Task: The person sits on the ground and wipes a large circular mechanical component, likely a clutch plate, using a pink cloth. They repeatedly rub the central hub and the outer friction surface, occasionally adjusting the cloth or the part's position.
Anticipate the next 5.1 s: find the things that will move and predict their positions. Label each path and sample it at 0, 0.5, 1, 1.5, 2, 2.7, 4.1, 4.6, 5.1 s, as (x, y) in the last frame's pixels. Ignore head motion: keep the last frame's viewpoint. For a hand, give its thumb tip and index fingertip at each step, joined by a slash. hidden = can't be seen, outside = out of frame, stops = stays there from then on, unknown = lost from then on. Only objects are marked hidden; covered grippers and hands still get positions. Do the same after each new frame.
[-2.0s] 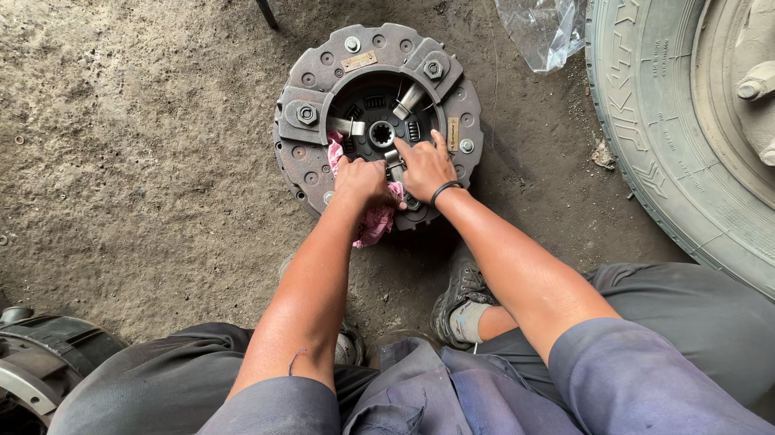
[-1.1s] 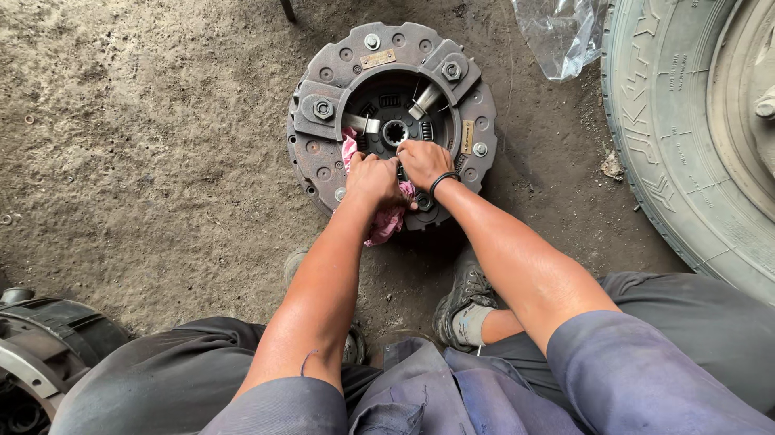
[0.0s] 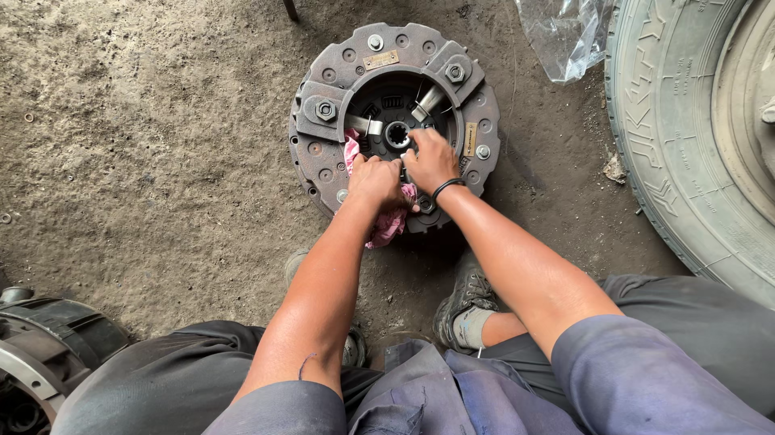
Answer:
pink cloth: (386, 222) (389, 224) (390, 225) (392, 225) (393, 225) (392, 223) (411, 224) stops
left hand: (418, 214)/(394, 173) (418, 215)/(396, 173) (421, 218)/(398, 173) (421, 217)/(398, 176) (421, 215)/(399, 174) (407, 191)/(397, 171) (433, 212)/(410, 188) stops
right hand: (409, 149)/(411, 135) (418, 129)/(455, 63) (421, 123)/(454, 64) (420, 123)/(454, 63) (425, 124)/(455, 65) (415, 197)/(414, 190) (419, 78)/(395, 121) (422, 74)/(404, 120) (430, 71)/(405, 122)

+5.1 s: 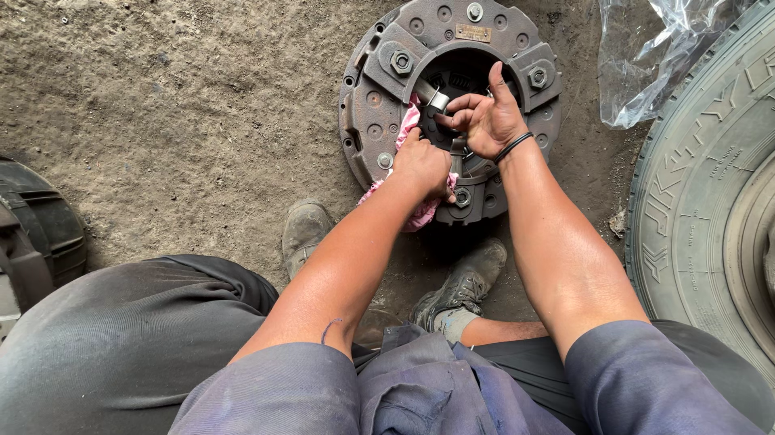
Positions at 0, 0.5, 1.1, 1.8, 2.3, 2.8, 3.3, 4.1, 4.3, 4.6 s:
right hand: (508, 66)/(455, 107) (507, 66)/(454, 108) (508, 46)/(465, 96) (493, 29)/(457, 74) (486, 26)/(449, 63) (496, 23)/(459, 58) (511, 28)/(466, 56) (523, 33)/(467, 54) stops

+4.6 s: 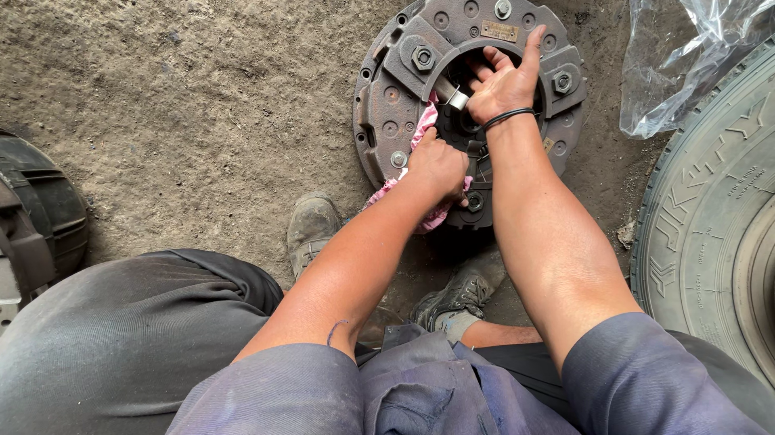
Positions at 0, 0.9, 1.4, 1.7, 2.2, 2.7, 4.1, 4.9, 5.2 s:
right hand: (541, 31)/(484, 50) (568, 60)/(529, 81) (570, 69)/(524, 65) (561, 65)/(517, 65) (569, 66)/(520, 68) (577, 87)/(545, 91) (517, 40)/(511, 84) (475, 26)/(476, 72) (478, 21)/(476, 78)

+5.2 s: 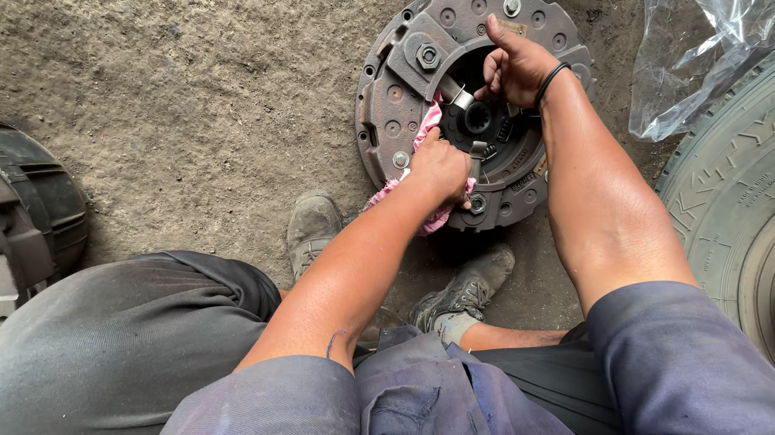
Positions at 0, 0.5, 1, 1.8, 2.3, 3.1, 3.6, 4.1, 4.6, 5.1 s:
pink cloth: (437, 217) (437, 218) (432, 217) (395, 158) (387, 207) (555, 157) (504, 113) (496, 146) (478, 161) (477, 159)
left hand: (464, 213)/(448, 179) (464, 215)/(448, 180) (460, 211)/(446, 175) (426, 180)/(401, 123) (421, 143)/(417, 143) (533, 105)/(542, 132) (510, 76)/(518, 66) (482, 182)/(465, 147) (443, 207)/(447, 164) (445, 206)/(447, 165)
right hand: (496, 18)/(492, 77) (504, 17)/(491, 82) outside/(522, 49) (435, 179)/(443, 160) (433, 182)/(445, 172) (635, 149)/(612, 122) (515, 155)/(512, 120) (498, 161)/(524, 130) (487, 175)/(512, 149) (488, 175)/(512, 150)

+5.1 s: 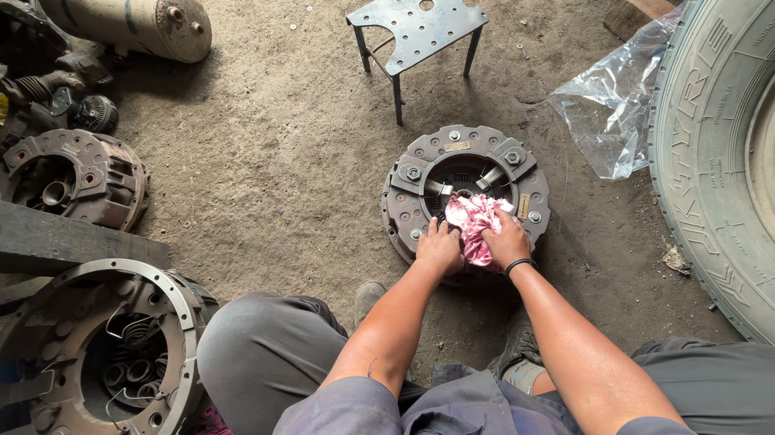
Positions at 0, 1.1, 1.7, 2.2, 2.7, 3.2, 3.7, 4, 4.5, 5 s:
left hand: (461, 259)/(454, 233) (458, 255)/(452, 233) (458, 256)/(451, 233) (457, 254)/(451, 233) (457, 254)/(451, 233) (456, 254)/(451, 234) (456, 255)/(451, 233) (451, 235)/(448, 227) outside outside

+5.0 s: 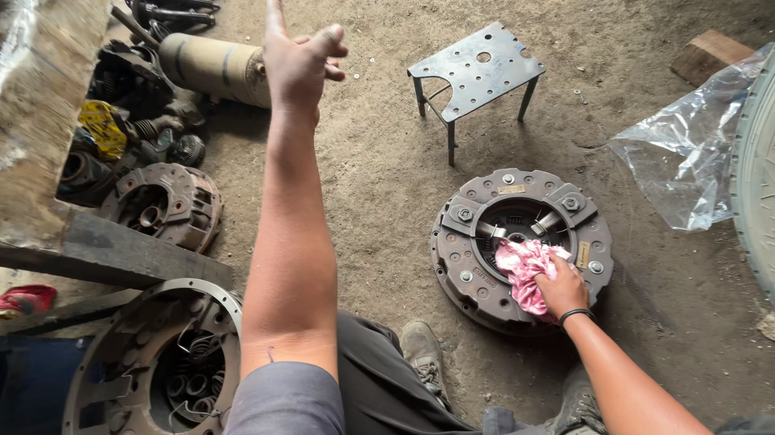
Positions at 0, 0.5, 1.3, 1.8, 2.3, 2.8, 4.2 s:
pink cloth: (527, 269) (525, 266) (525, 269) (528, 271) (525, 258) (520, 255) (508, 285)
left hand: (333, 27)/outside (344, 43)/(283, 2) (361, 62)/(302, 18) (367, 64)/(314, 19) (522, 247)/(505, 193) (517, 274)/(509, 257) (504, 294)/(500, 270)
right hand: (538, 274)/(552, 253) (539, 273)/(553, 252) (540, 275)/(553, 253) (542, 276)/(553, 254) (538, 248)/(547, 239) (536, 250)/(537, 246) (518, 277)/(513, 263)

